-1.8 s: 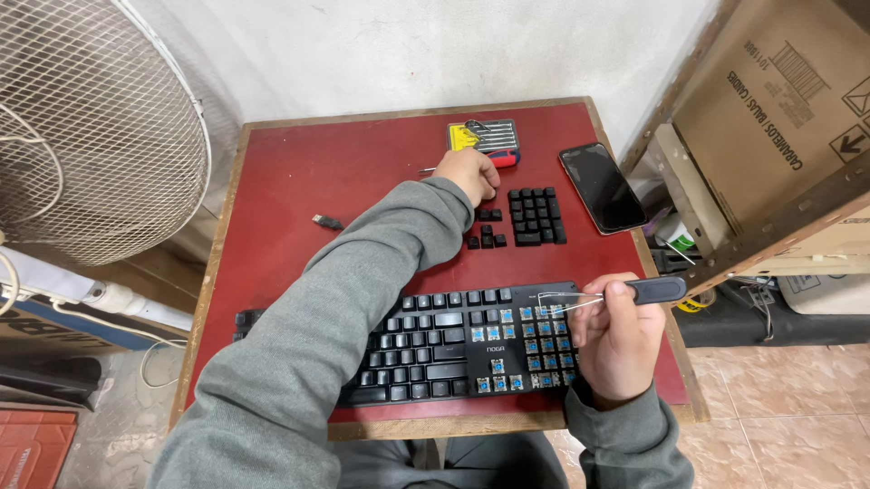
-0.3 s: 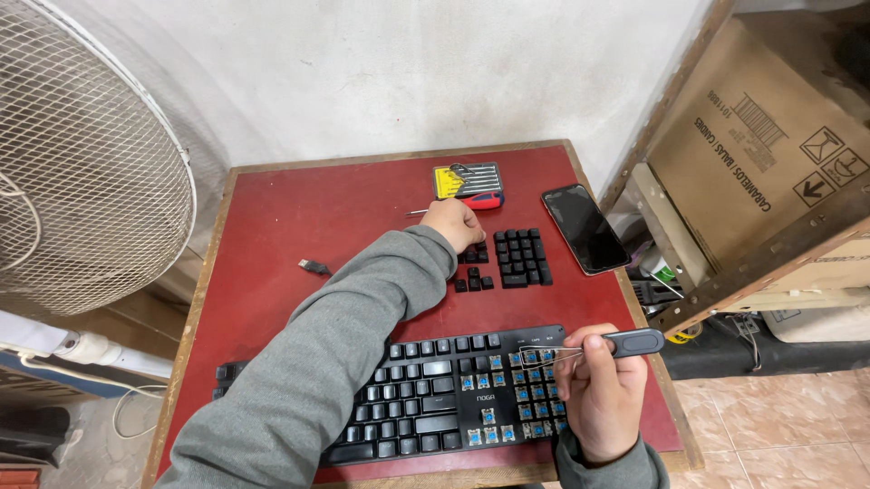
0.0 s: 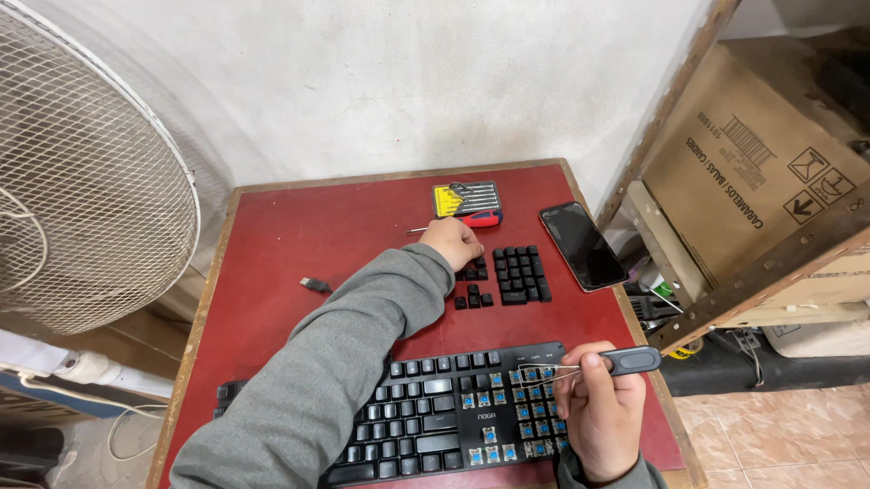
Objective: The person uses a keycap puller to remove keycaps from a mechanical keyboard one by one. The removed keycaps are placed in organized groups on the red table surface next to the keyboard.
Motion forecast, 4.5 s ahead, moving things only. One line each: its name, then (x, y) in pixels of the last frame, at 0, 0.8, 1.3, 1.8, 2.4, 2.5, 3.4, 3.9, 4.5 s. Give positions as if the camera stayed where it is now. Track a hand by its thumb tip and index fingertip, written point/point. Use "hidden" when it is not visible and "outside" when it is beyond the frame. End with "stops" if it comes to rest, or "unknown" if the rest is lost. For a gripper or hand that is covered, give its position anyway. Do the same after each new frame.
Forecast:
wire keycap puller with dark handle: (608, 363) (609, 364) (607, 363) (511, 368) (490, 388) (491, 381) (491, 357) (491, 362) (502, 376)
left hand: (483, 245)/(479, 256) (484, 257)/(477, 263) (464, 241)/(469, 253) (472, 329)/(475, 322) (465, 404)/(459, 370) (462, 390)/(464, 367) (460, 391)/(462, 372) (476, 388)/(471, 369) (473, 386)/(474, 378)
right hand: (591, 353)/(567, 365) (590, 355)/(568, 366) (585, 352)/(564, 364) (495, 366)/(494, 368) (476, 381)/(480, 385) (476, 382)/(481, 385) (476, 369)/(478, 374) (479, 373)/(479, 374) (487, 377)/(482, 385)

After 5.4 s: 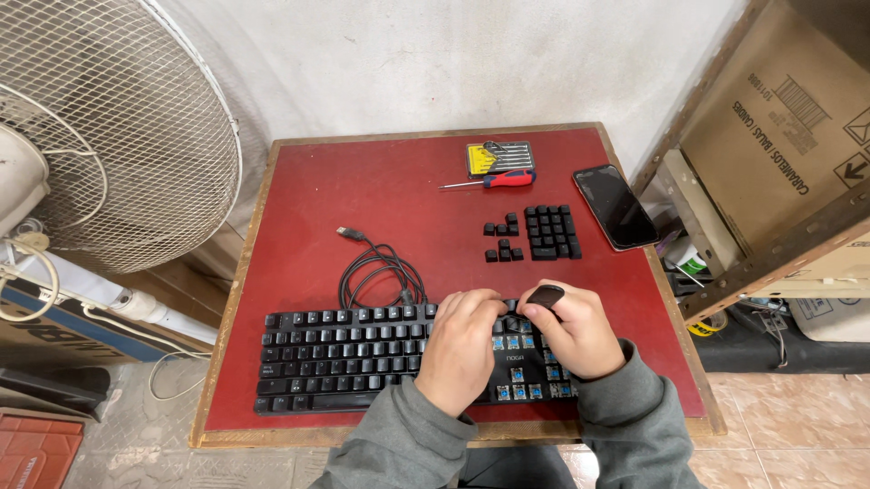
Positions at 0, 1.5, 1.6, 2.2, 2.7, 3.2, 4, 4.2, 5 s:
wire keycap puller with dark handle: (540, 300) (535, 295) (545, 292) (551, 323) (567, 305) (563, 304) (611, 272) (607, 269) (599, 272)
black keycap: (511, 325) (516, 319) (515, 316) (494, 310) (484, 315) (483, 323) hidden hidden (495, 212)
left hand: (484, 319)/(505, 308) (519, 328)/(511, 310) (519, 324)/(512, 311) (496, 316)/(510, 298) (504, 317)/(509, 314) (492, 321)/(512, 316) (484, 224)/(484, 210) (490, 199)/(486, 187) (496, 208)/(499, 206)
right hand: (525, 303)/(520, 312) (524, 297)/(517, 310) (535, 293)/(522, 305) (531, 320)/(517, 320) (551, 300)/(530, 305) (553, 303)/(527, 306) (613, 261)/(589, 264) (604, 259)/(582, 264) (592, 262)/(571, 268)

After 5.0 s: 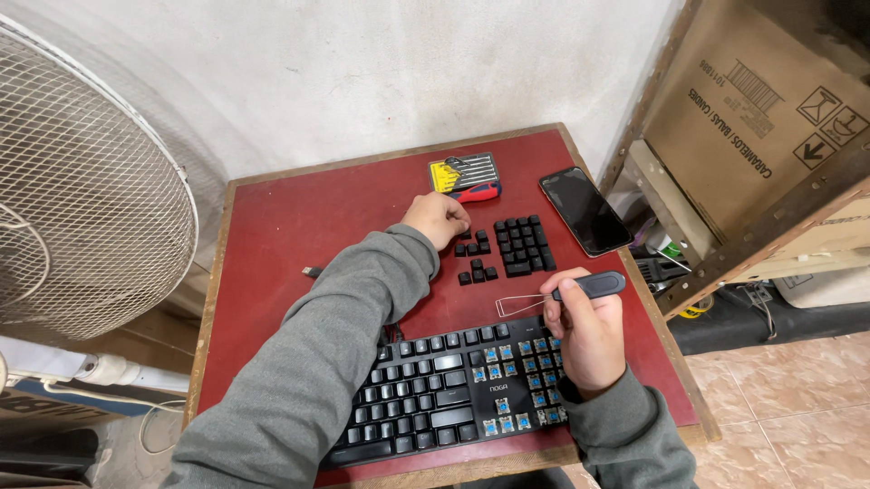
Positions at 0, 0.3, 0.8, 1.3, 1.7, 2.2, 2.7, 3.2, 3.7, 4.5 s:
wire keycap puller with dark handle: (572, 289) (572, 288) (571, 288) (571, 289) (570, 288) (570, 287) (564, 298) (500, 347) (513, 344) (539, 334)
black keycap: (476, 357) (476, 357) (476, 357) (476, 357) (476, 357) (476, 357) (476, 357) (476, 357) (476, 357) (454, 359)
left hand: (467, 226)/(470, 222) (465, 225)/(470, 224) (453, 234)/(465, 226) (455, 235)/(466, 227) (456, 235)/(466, 229) (452, 241)/(462, 227) (442, 235)/(448, 224) (462, 385)/(456, 351) (473, 375)/(461, 350) (467, 364)/(463, 347)
right hand: (564, 280)/(545, 288) (565, 279)/(544, 286) (564, 279)/(544, 287) (564, 278)/(545, 285) (562, 277)/(543, 285) (562, 276)/(541, 282) (551, 289)/(531, 303) (479, 349)/(483, 353) (493, 339)/(488, 345) (528, 331)/(510, 339)

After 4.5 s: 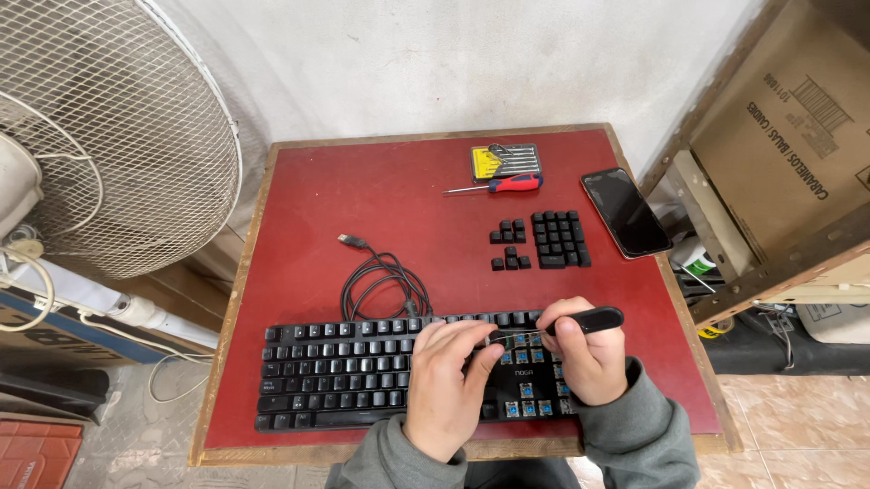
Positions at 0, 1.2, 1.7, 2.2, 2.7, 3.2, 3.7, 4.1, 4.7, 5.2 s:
wire keycap puller with dark handle: (574, 323) (590, 358) (617, 369) (559, 326) (601, 303) stops
black keycap: (483, 340) (510, 350) hidden hidden hidden hidden hidden hidden hidden hidden
blue and white keyboard switch: hidden (498, 351) (478, 330) (498, 337) (507, 341) hidden hidden hidden hidden hidden
left hand: (498, 344)/(494, 328) (499, 357)/(496, 346) (478, 337)/(477, 324) (501, 341)/(503, 328) (494, 345)/(501, 346) (496, 340)/(494, 355) (494, 333)/(490, 351) (489, 339)/(494, 348) (490, 335)/(490, 349) (493, 332)/(488, 350)
right hand: (565, 319)/(542, 325) (521, 342)/(504, 346) (567, 349)/(517, 341) (508, 337)/(499, 327) (543, 300)/(541, 293) stops

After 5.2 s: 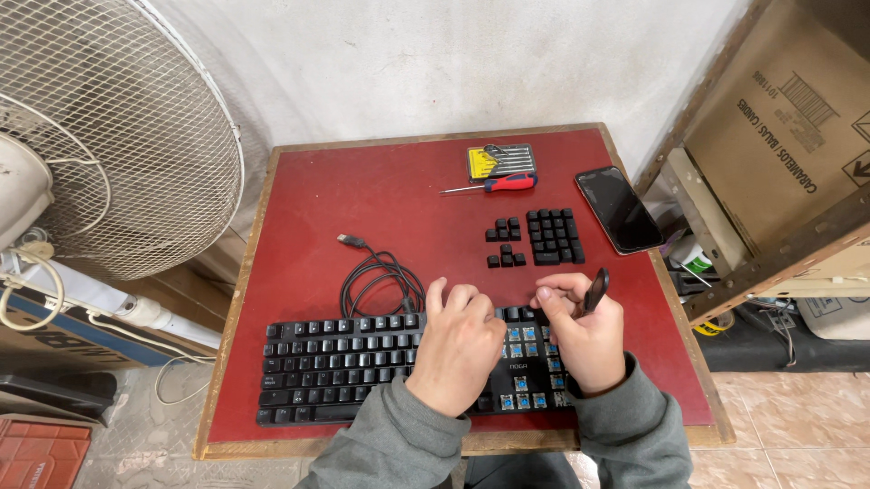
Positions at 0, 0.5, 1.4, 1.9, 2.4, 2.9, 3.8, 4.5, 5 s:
wire keycap puller with dark handle: (593, 297) (573, 307) (584, 301) (588, 304) (583, 304) (582, 304) (584, 304) (622, 309) (627, 300)
black keycap: hidden hidden (470, 211) (451, 213) (470, 214) (480, 218) (489, 221) hidden hidden
left hand: (490, 326)/(485, 343) (507, 333)/(494, 329) (465, 224)/(469, 220) (430, 203)/(441, 198) (462, 222)/(480, 213) (475, 212)/(474, 218) (491, 214)/(489, 223) (506, 191)/(503, 205) (500, 243)/(509, 230)
right hand: (543, 290)/(539, 288) (522, 307)/(527, 300) (555, 285)/(539, 279) (559, 285)/(540, 290) (554, 285)/(539, 294) (553, 285)/(538, 293) (554, 286)/(539, 294) (603, 287)/(572, 287) (610, 282)/(575, 292)

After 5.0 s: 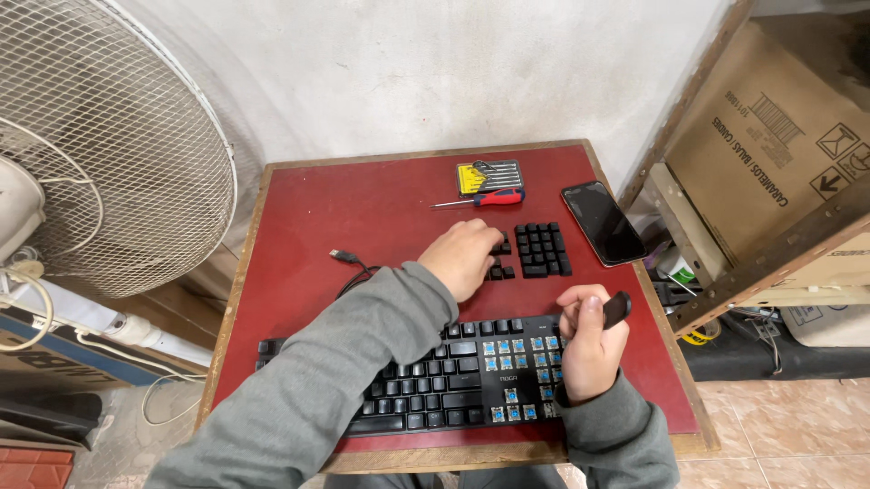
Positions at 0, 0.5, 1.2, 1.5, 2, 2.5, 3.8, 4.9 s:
left hand: (488, 258)/(497, 245) (476, 221)/(494, 226) (510, 226)/(502, 231) (523, 244)/(506, 236) (519, 244)/(505, 234) (519, 242)/(504, 233) (471, 249)/(493, 228) (513, 279)/(510, 261)

